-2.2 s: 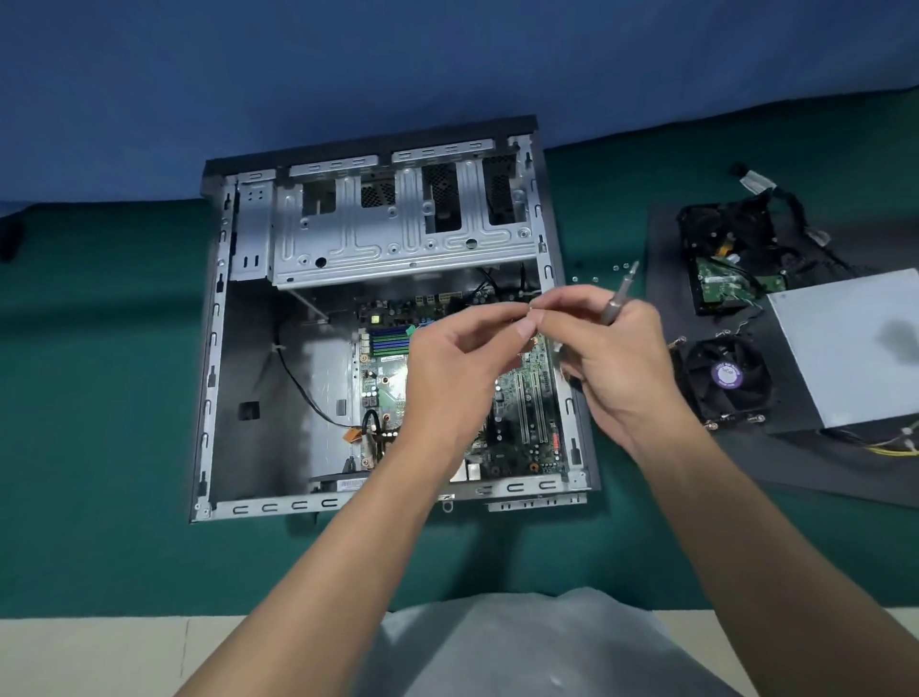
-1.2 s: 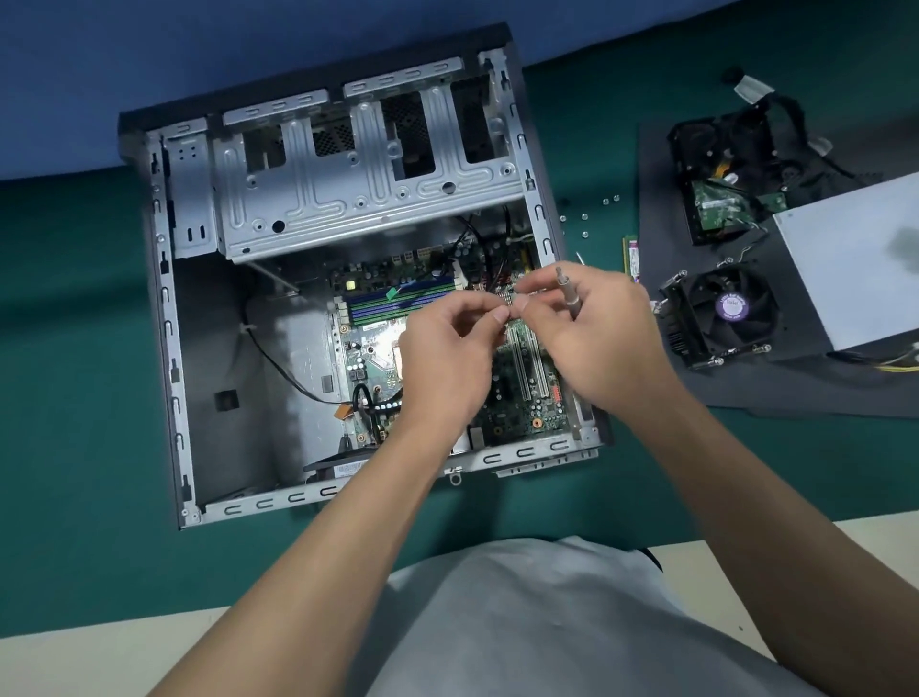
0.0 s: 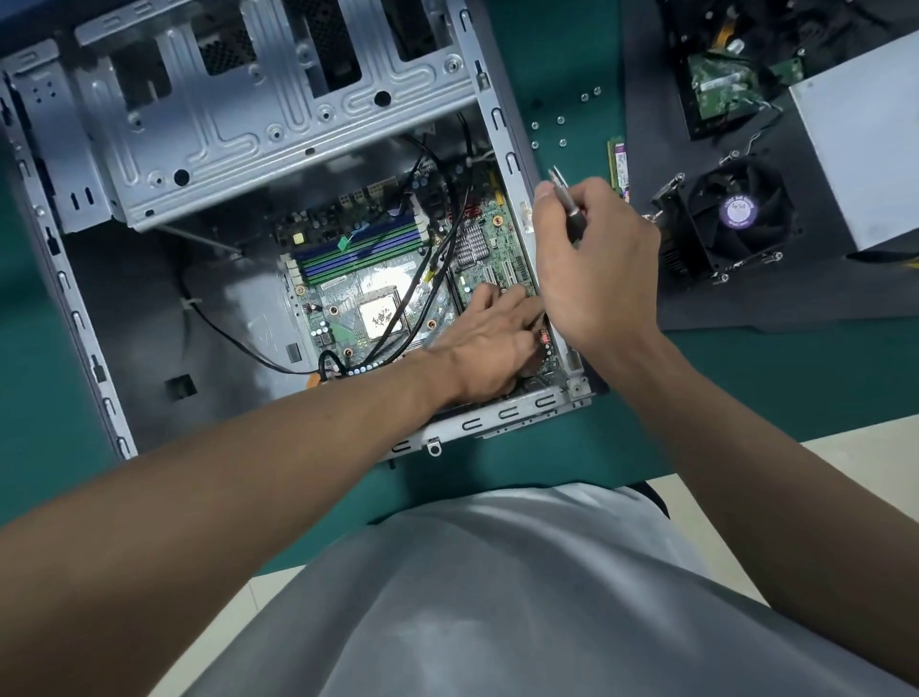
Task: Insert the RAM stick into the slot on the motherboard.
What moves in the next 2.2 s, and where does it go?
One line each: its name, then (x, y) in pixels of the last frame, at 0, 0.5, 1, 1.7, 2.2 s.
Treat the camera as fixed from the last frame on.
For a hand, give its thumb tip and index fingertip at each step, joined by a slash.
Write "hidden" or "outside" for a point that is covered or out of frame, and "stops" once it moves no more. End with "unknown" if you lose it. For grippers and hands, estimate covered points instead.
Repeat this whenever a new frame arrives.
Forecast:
right hand: (550, 186)/(548, 228) (548, 184)/(548, 229) (551, 185)/(551, 228) (550, 183)/(547, 224) (550, 187)/(557, 208)

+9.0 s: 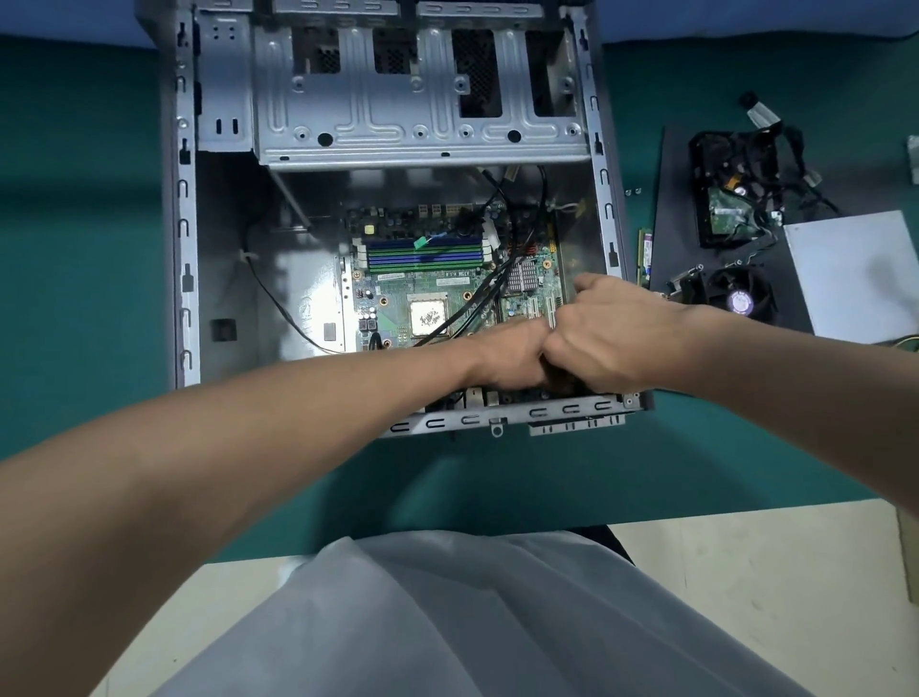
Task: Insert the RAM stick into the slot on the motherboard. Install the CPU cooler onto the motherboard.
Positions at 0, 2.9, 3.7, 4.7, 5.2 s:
left hand: (544, 356)/(543, 350) (529, 338)/(533, 340) (505, 331)/(524, 333) (532, 355)/(514, 365) (708, 270)/(660, 205)
right hand: (557, 344)/(586, 359) (551, 363)/(556, 363) (543, 380)/(555, 381) (653, 262)/(640, 281) (607, 355)/(602, 338)

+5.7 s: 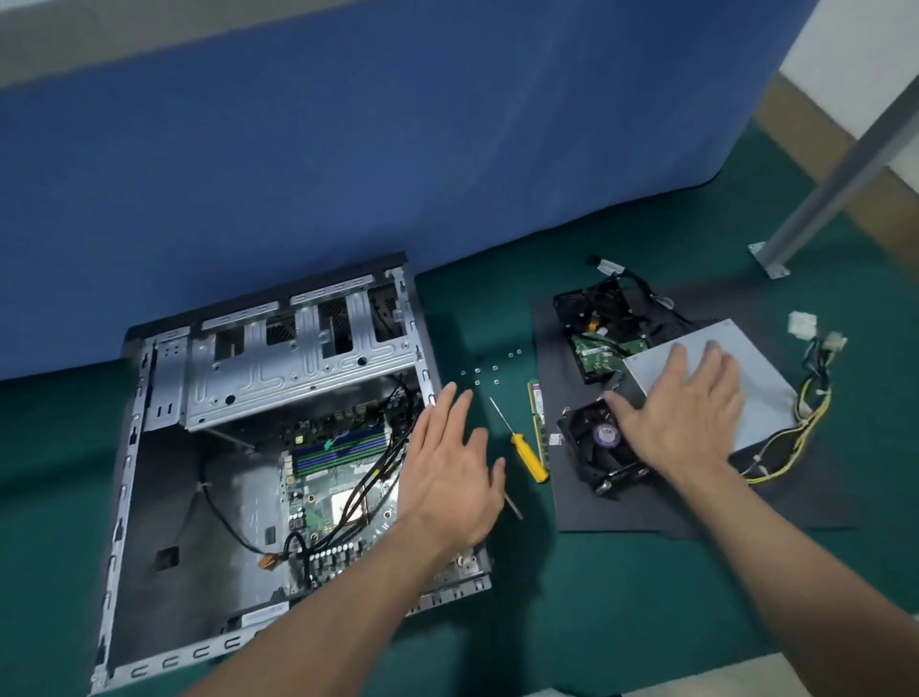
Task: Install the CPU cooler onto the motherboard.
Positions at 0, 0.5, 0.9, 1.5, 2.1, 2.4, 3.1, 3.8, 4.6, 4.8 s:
black CPU cooler with purple label: (602, 440) (602, 440) (585, 426) (422, 413) (360, 399) (370, 425) (338, 487) (337, 501) (336, 506) (336, 509)
black cable bundle: (366, 490) (366, 490) (366, 490) (365, 485) (364, 480) (380, 487) (270, 400) (238, 414) (249, 406) (273, 421)
left hand: (511, 450)/(486, 428) (508, 451)/(487, 447) (510, 457)/(490, 440) (414, 380)/(412, 378) (341, 513)/(329, 493) (359, 529)/(347, 519) (236, 406)/(231, 418) (190, 418)/(180, 433) (204, 414)/(207, 445) (226, 422)/(228, 452)
right hand: (612, 393)/(679, 356) (570, 448)/(591, 378) (575, 475)/(582, 379) (418, 479)/(384, 365) (335, 455)/(354, 328) (341, 480)/(363, 352) (336, 545)/(315, 418) (345, 519)/(302, 447) (348, 521)/(296, 452) (348, 524)/(296, 456)

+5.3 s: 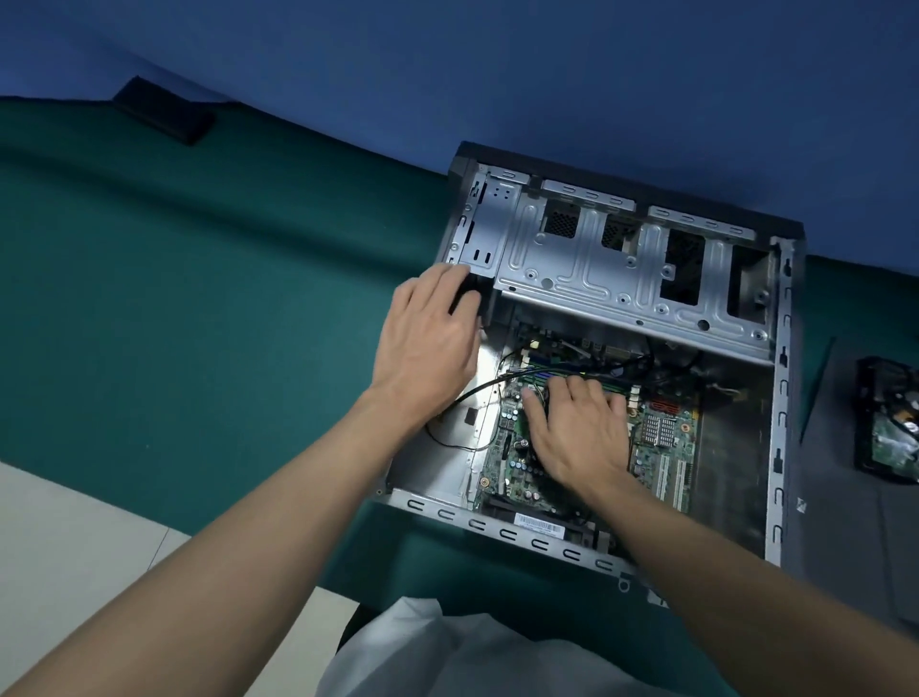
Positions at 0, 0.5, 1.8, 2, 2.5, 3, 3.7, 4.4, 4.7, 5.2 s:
black CPU cooler with purple label: (553, 448) (548, 456) (581, 436) (572, 436) (553, 440) (552, 437) (574, 438) stops
black cable bundle: (567, 356) (567, 356) (672, 384) (644, 436) (639, 499) stops
left hand: (465, 322)/(459, 307) (466, 322)/(461, 321) (602, 440)/(563, 425) (495, 399)/(499, 385) (493, 425)/(488, 415) (491, 432)/(508, 409) (478, 446)/(482, 438) (460, 392)/(452, 379) (460, 398)/(458, 385) (440, 387)/(449, 376)
right hand: (526, 387)/(549, 393) (533, 390)/(549, 409) (689, 397)/(676, 407) (605, 498)/(655, 485) (544, 476)/(546, 373) (542, 480)/(555, 390) (518, 368)/(515, 375) (521, 391)/(519, 388) (506, 391)/(515, 390) (506, 391)/(513, 390)

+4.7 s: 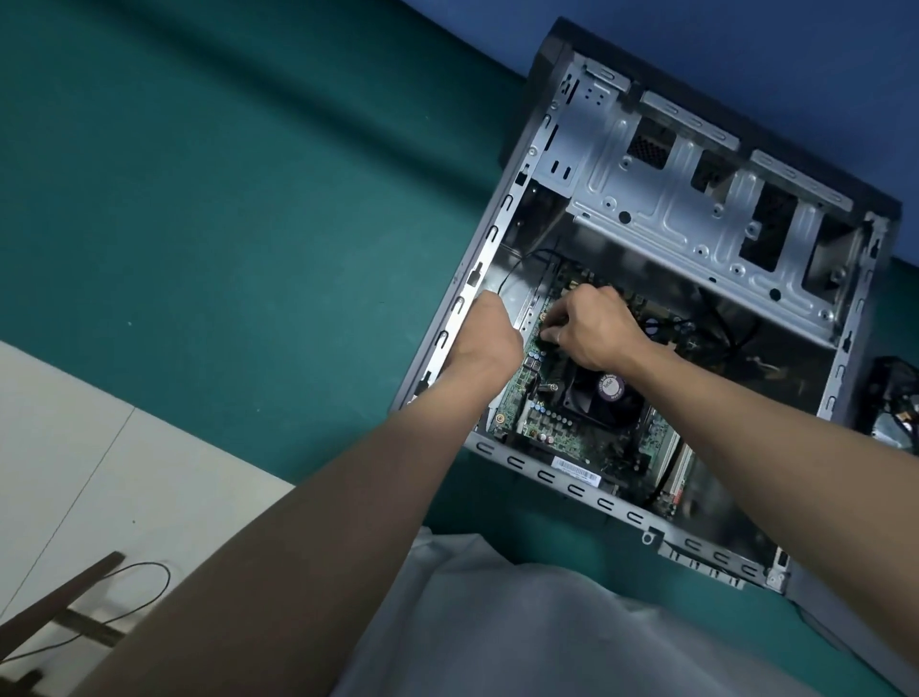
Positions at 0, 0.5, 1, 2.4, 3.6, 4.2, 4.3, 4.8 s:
left hand: (494, 328)/(491, 314) (486, 313)/(496, 303) (511, 277)/(518, 260) (501, 286)/(502, 279) (484, 364)/(490, 346) (489, 371)/(496, 344) stops

